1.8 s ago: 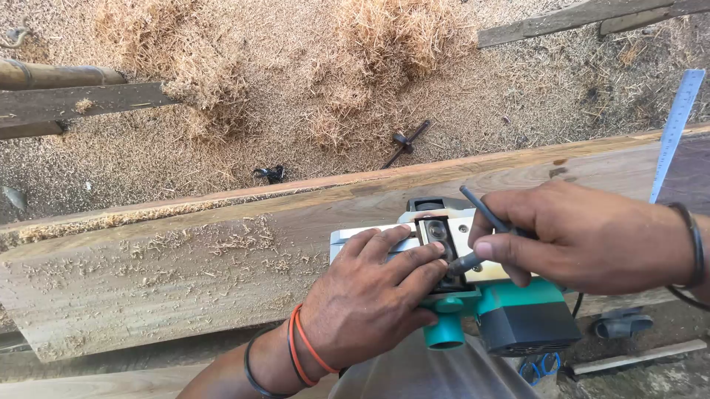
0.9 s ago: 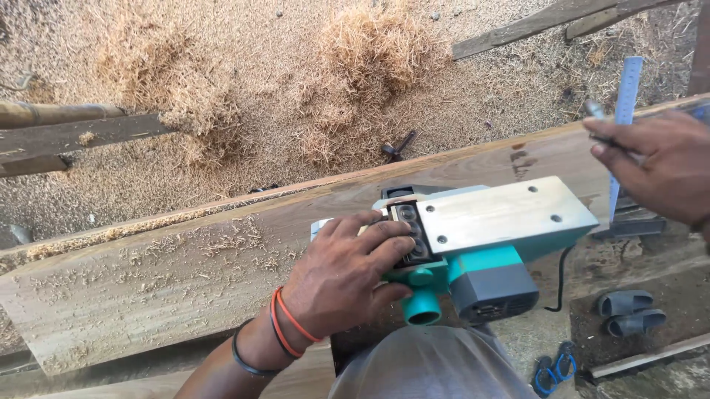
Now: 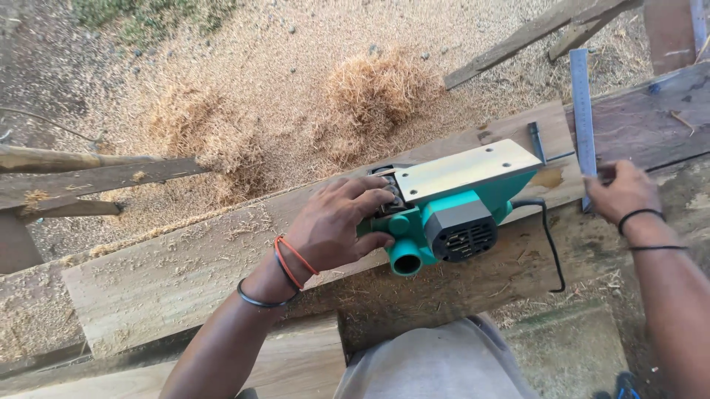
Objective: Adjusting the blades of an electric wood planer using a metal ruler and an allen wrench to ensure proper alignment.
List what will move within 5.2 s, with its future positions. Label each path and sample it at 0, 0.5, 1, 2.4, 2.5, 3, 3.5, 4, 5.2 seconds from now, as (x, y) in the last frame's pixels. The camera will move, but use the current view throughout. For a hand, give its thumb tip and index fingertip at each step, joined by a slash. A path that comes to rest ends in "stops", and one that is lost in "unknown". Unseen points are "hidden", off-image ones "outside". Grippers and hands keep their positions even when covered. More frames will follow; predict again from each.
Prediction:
steel ruler: (584, 126) (610, 109) (520, 120) (437, 150) stops
teal electric wood planer: (433, 203) (416, 203) (423, 206) (412, 200) (412, 200) (428, 205) (434, 210) stops
left hand: (388, 247)/(393, 200) (362, 165)/(366, 167) (376, 165)/(374, 168) (365, 238)/(346, 158) (367, 237)/(346, 158) (356, 152)/(367, 148) (383, 160)/(384, 156) stops
right hand: (587, 176)/(605, 168) (587, 169)/(607, 162) (555, 148)/(551, 130) (482, 143)/(478, 131) stops

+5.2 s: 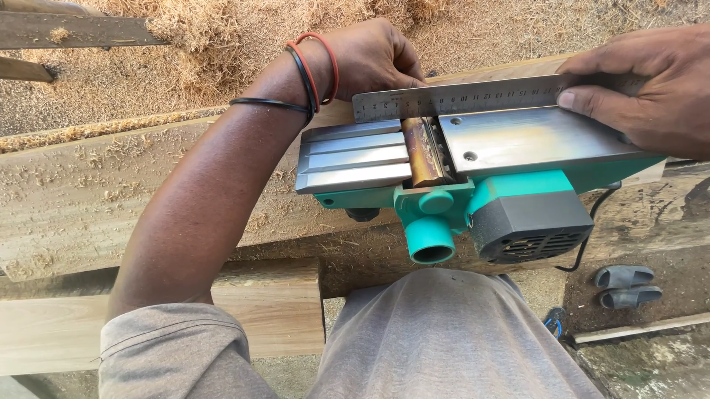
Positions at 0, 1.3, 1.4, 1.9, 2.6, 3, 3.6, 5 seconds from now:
steel ruler: (497, 95) (495, 96) (495, 95) (495, 94) (496, 94) (495, 94) (494, 91) (480, 86)
left hand: (424, 92)/(417, 89) (422, 92)/(416, 89) (422, 93)/(416, 89) (420, 90)/(415, 87) (423, 92)/(416, 89) (420, 91)/(415, 89) (401, 205)/(388, 40) (398, 205)/(389, 45)

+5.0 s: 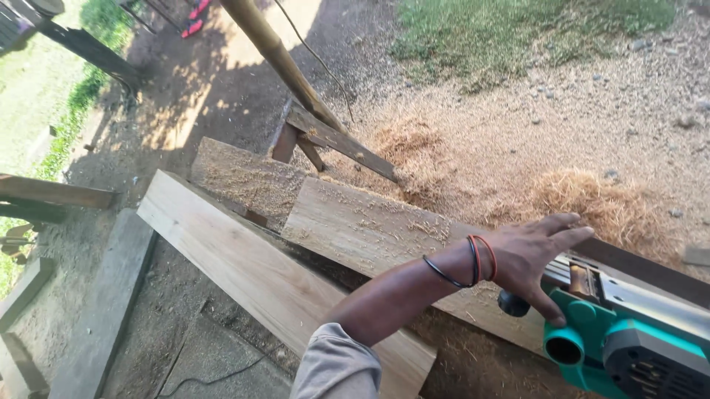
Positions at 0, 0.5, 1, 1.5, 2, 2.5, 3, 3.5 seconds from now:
teal electric wood planer: (621, 327) (618, 331) (625, 330) (626, 323) (635, 312) stops
left hand: (553, 327)/(590, 229) (548, 334)/(587, 236) (552, 331)/(588, 240) (553, 334)/(576, 244) (559, 327)/(585, 235) stops

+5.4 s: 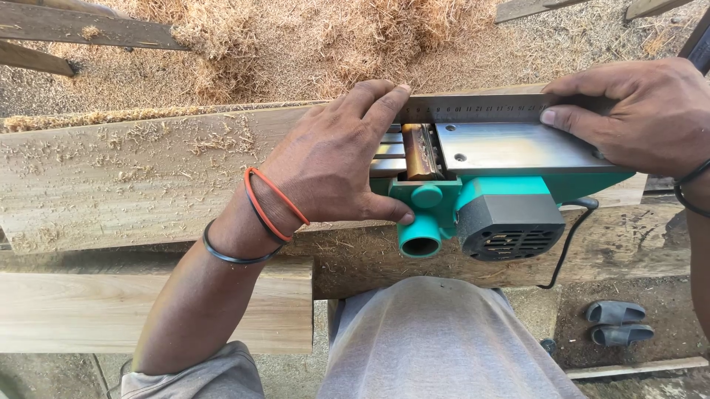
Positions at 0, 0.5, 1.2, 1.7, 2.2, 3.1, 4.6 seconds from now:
left hand: (405, 225)/(396, 84) (404, 223)/(395, 86) (403, 223)/(397, 87) (404, 222)/(396, 88) (406, 221)/(397, 88) (404, 215)/(396, 84) (397, 208)/(411, 89)

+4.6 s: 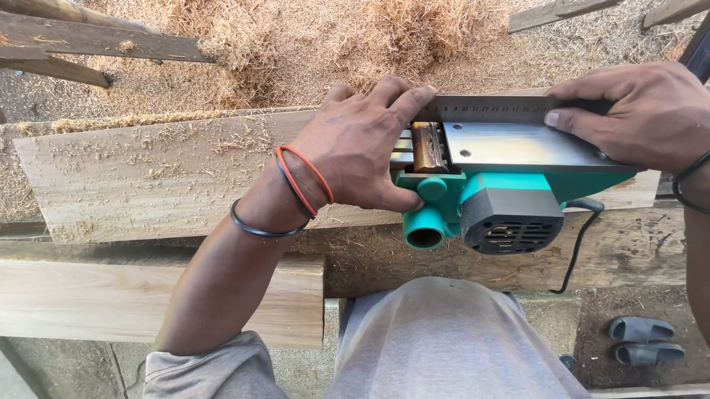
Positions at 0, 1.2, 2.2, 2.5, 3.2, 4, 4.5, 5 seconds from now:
T-handle socket wrench: hidden hidden hidden hidden (635, 124) (635, 124) (691, 99) (592, 66)
steel ruler: (501, 109) (504, 110) (505, 109) (504, 110) (594, 37) (696, 87) stops
teal electric wood planer: (474, 177) (474, 179) (475, 178) (475, 177) (488, 174) (486, 178) stops
left hand: (409, 203)/(422, 90) (412, 205)/(423, 91) (413, 206)/(422, 89) (411, 205)/(423, 90) (421, 209)/(423, 39) (417, 217)/(432, 76) (406, 210)/(450, 137) (419, 131)/(419, 101)
right hand: (553, 122)/(560, 99) (552, 121)/(561, 96) (552, 121)/(559, 96) (553, 121)/(559, 98) (658, 69)/(664, 53) (629, 178)/(632, 133) (685, 134)/(692, 133) (605, 119)/(597, 102)

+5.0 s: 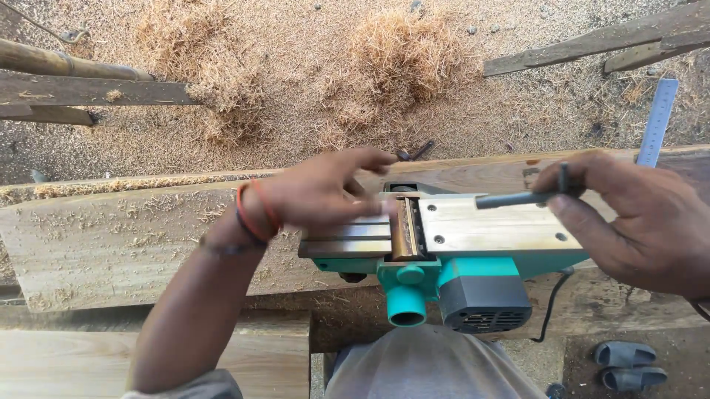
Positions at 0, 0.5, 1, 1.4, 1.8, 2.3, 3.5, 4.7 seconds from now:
T-handle socket wrench: (530, 198) (461, 215) (438, 218) (429, 221) (430, 223) (430, 222) (637, 129) (605, 201)
steel ruler: (650, 150) (650, 150) (650, 150) (650, 150) (650, 150) (650, 150) (650, 150) (603, 144)
left hand: (389, 213)/(391, 172) (416, 186)/(385, 196) (412, 185)/(386, 193) (411, 184)/(386, 192) (410, 184)/(384, 193) (411, 185)/(384, 193) (414, 183)/(386, 191) (411, 178)/(395, 180)
right hand: (560, 201)/(553, 182) (498, 231)/(483, 210) (453, 223)/(462, 218) (445, 224)/(453, 215) (440, 226)/(450, 226) (440, 228)/(460, 218) (617, 157)/(616, 136) (624, 195)/(603, 163)

